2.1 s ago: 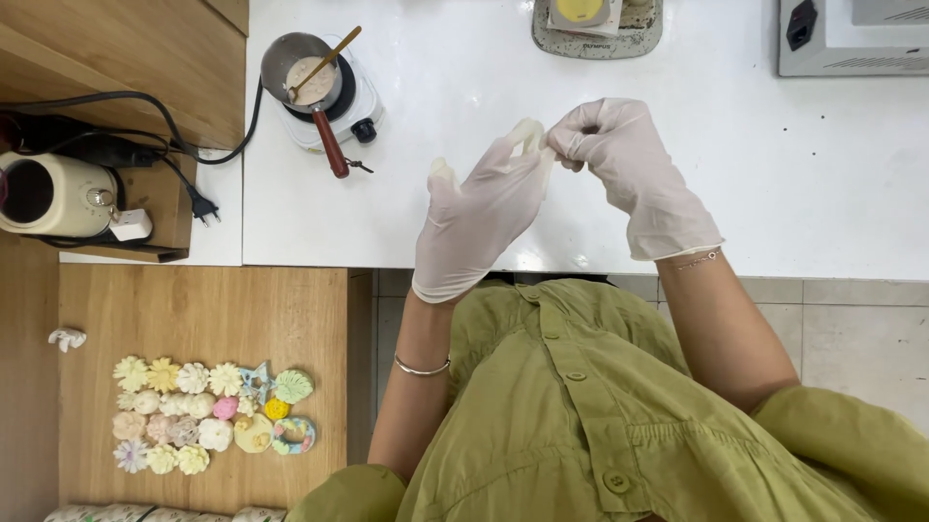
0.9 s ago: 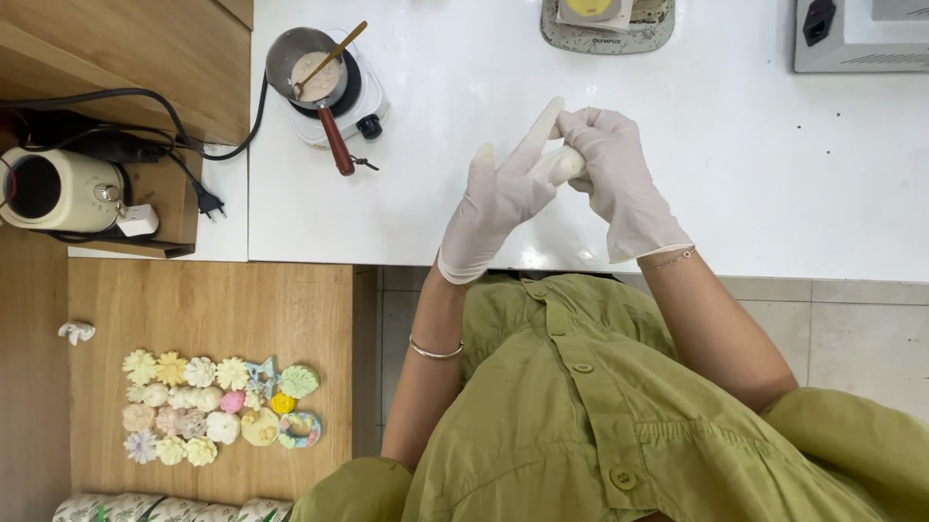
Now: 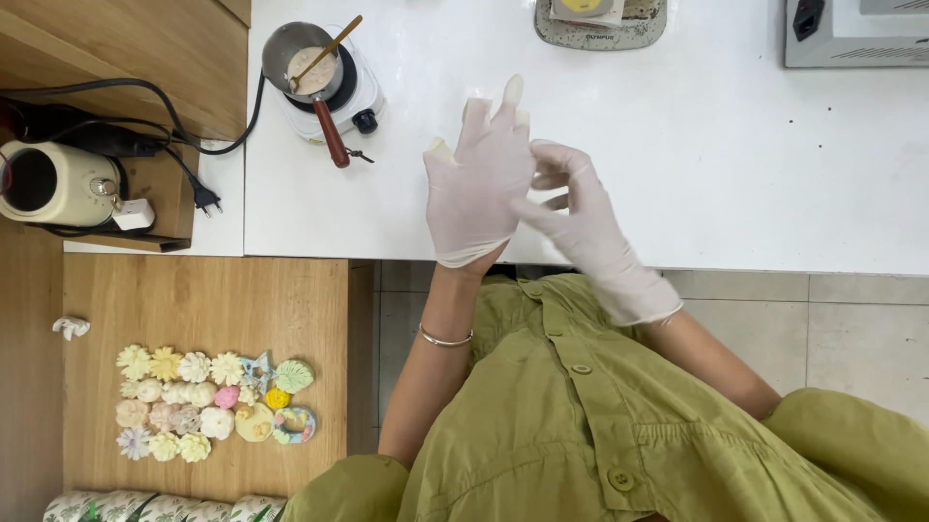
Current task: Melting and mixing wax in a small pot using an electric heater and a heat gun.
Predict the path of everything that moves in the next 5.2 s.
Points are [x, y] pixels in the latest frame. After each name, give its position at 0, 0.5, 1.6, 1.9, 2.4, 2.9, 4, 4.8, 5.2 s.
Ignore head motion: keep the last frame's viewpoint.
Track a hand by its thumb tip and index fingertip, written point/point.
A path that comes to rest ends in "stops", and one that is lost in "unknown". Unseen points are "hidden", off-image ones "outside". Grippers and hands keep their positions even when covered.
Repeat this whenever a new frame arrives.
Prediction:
black heat gun with red nozzle: [78, 128] [78, 128] [78, 128] [78, 128] [78, 128] [78, 128] [69, 117] [202, 350] [137, 327]
left hand: [465, 135]/[494, 86] [439, 143]/[468, 105] [385, 133]/[390, 65] [358, 223]/[358, 155] [314, 248]/[291, 173] [337, 134]/[277, 103] [135, 111]/[124, 147] [259, 388]/[242, 358] [257, 390]/[243, 361]
right hand: [516, 199]/[523, 167] [502, 218]/[501, 221] [549, 201]/[555, 218] [496, 244]/[491, 243] [495, 251]/[485, 228] [359, 261]/[356, 250] [323, 238]/[320, 236] [222, 191]/[246, 177] [308, 231]/[297, 227]

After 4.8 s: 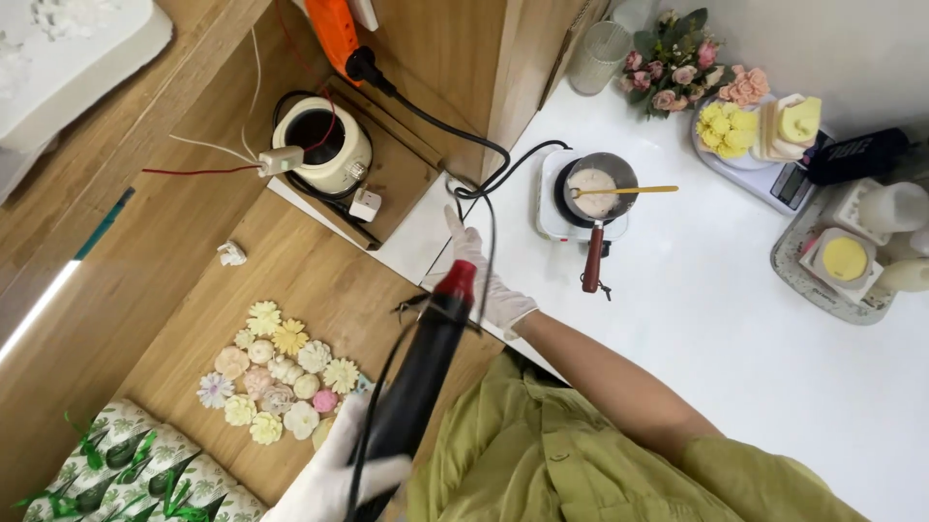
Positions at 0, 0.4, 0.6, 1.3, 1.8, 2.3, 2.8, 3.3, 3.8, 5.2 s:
black heat gun with red nozzle: [414, 384] [417, 355] [419, 334] [432, 212] [362, 385] [462, 362] [470, 270] [458, 277] [458, 277] [460, 285]
left hand: [416, 436]/[392, 386] [413, 437]/[394, 391] [408, 444]/[394, 397] [464, 316]/[493, 273] [471, 436]/[460, 407] [432, 417]/[433, 375] [457, 307]/[438, 278] [326, 90]/[315, 80] [318, 67]/[320, 48] [321, 47]/[326, 43]
right hand: [452, 230]/[459, 221] [472, 289]/[463, 279] [485, 302]/[467, 297] [598, 374]/[593, 343] [637, 195]/[633, 172] [434, 123]/[431, 74] [404, 85]/[413, 73] [413, 81]/[421, 67] [417, 82]/[423, 68] [431, 326]/[402, 302]

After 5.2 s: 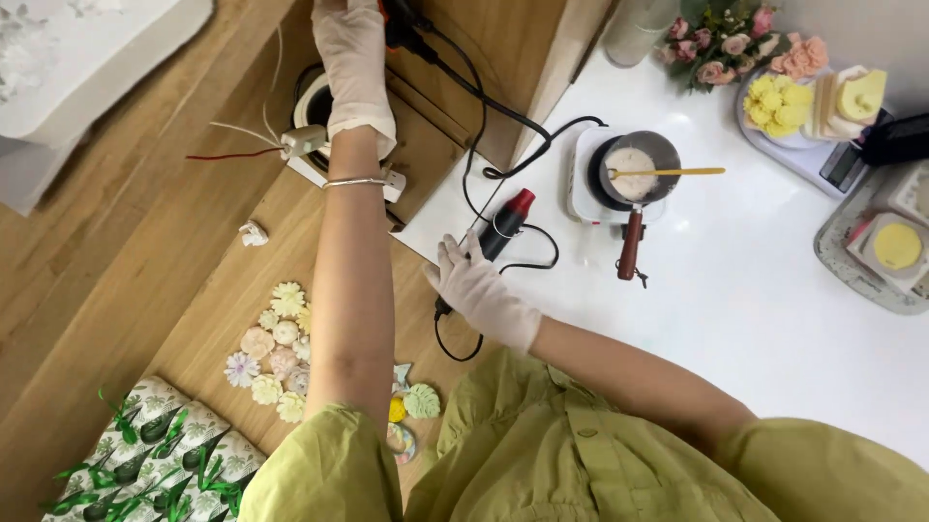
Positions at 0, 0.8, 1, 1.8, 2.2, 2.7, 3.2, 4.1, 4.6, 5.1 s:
black heat gun with red nozzle: [488, 244] [796, 244] [821, 266] [783, 160] [753, 158] [747, 168] [752, 168] [756, 169] [756, 168] [762, 178]
small steel pot with wooden handle: [640, 168] [640, 168] [640, 168] [640, 168] [622, 158] [629, 162] [628, 162] [629, 162] [627, 161] [644, 155]
left hand: outside outside/[270, 9] [334, 110]/[304, 86] [578, 322]/[578, 283] [653, 255]/[627, 265] [665, 234]/[663, 258] [639, 233]/[635, 254] [634, 234]/[631, 248] [633, 232]/[628, 249] [685, 136]/[696, 103]
right hand: [458, 284]/[429, 259] [797, 246]/[888, 218] [831, 263]/[914, 234] [757, 143]/[850, 121] [723, 140]/[807, 111] [713, 153]/[770, 139] [721, 152]/[789, 137] [723, 153]/[788, 139] [725, 152]/[787, 139] [746, 159]/[828, 145]

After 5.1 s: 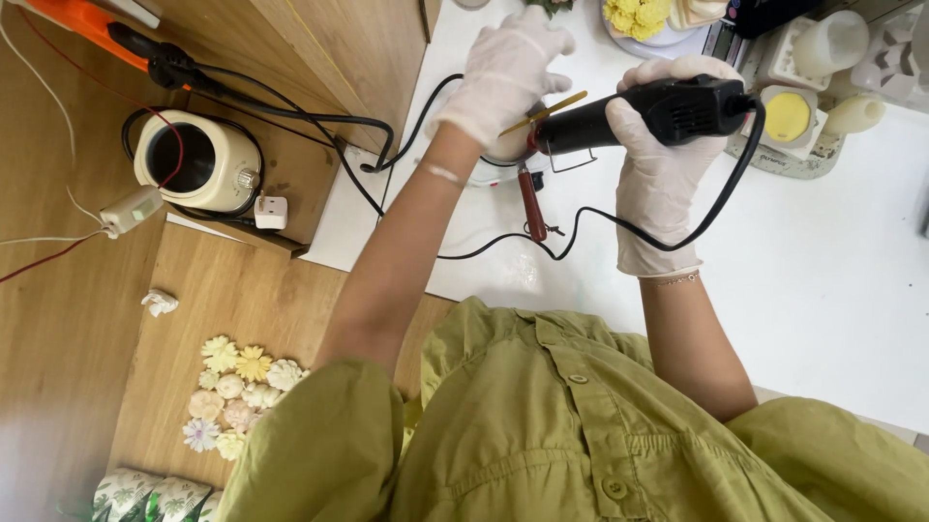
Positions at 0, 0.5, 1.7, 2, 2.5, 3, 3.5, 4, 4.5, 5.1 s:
long gold stirring spoon: [544, 112] [561, 108] [492, 146] [490, 146] [488, 143] hidden hidden hidden hidden hidden
left hand: [562, 86]/[562, 48] [562, 109]/[563, 99] [485, 146]/[481, 145] [483, 145]/[483, 141] [487, 141]/[485, 132] [486, 139]/[483, 132] [484, 139]/[485, 131] [484, 139]/[483, 134] [486, 141]/[488, 132] [494, 148]/[481, 143]
right hand: [607, 111]/[678, 77] [607, 112]/[676, 84] [600, 105]/[654, 85] [597, 105]/[647, 86] stops

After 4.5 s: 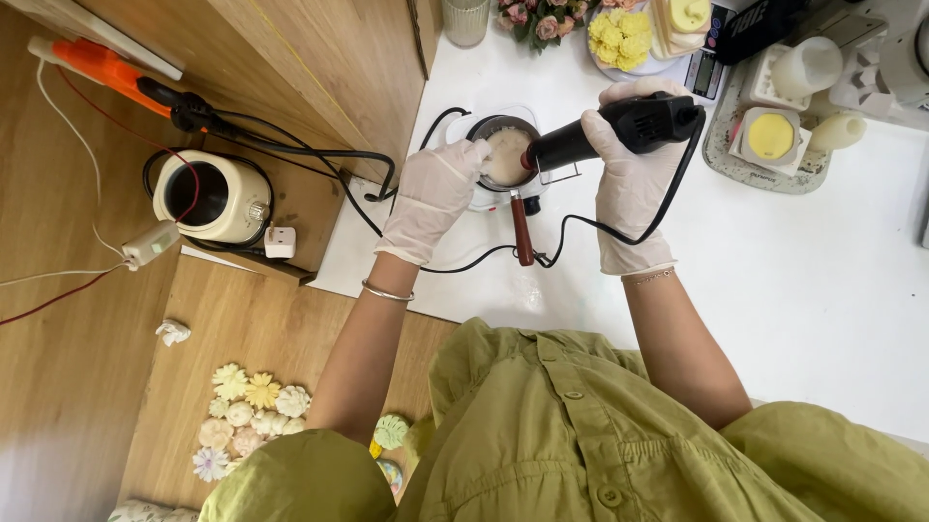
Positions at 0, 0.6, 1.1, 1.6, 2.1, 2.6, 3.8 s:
black heat gun with red nozzle: [611, 130] [610, 133] [610, 132] [607, 132] [620, 128] [622, 119] [626, 116]
left hand: [483, 163]/[484, 155] [491, 170]/[478, 166] [482, 166]/[478, 165] [480, 158]/[483, 159] [477, 149]/[480, 149] stops
right hand: [579, 125]/[624, 98] [578, 125]/[622, 100] [578, 124]/[625, 99] [576, 124]/[619, 97] [589, 116]/[633, 97] [592, 109]/[643, 90] [593, 103]/[638, 87]

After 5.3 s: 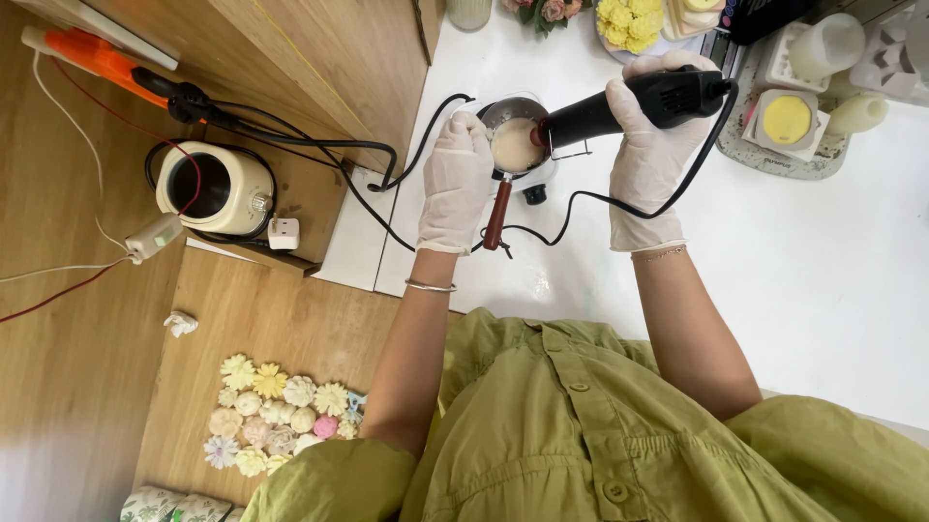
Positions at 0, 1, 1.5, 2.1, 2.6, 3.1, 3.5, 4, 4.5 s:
left hand: [477, 126]/[479, 133] [481, 128]/[479, 130] [478, 131]/[476, 132] [475, 136]/[477, 135] [487, 151]/[487, 146] stops

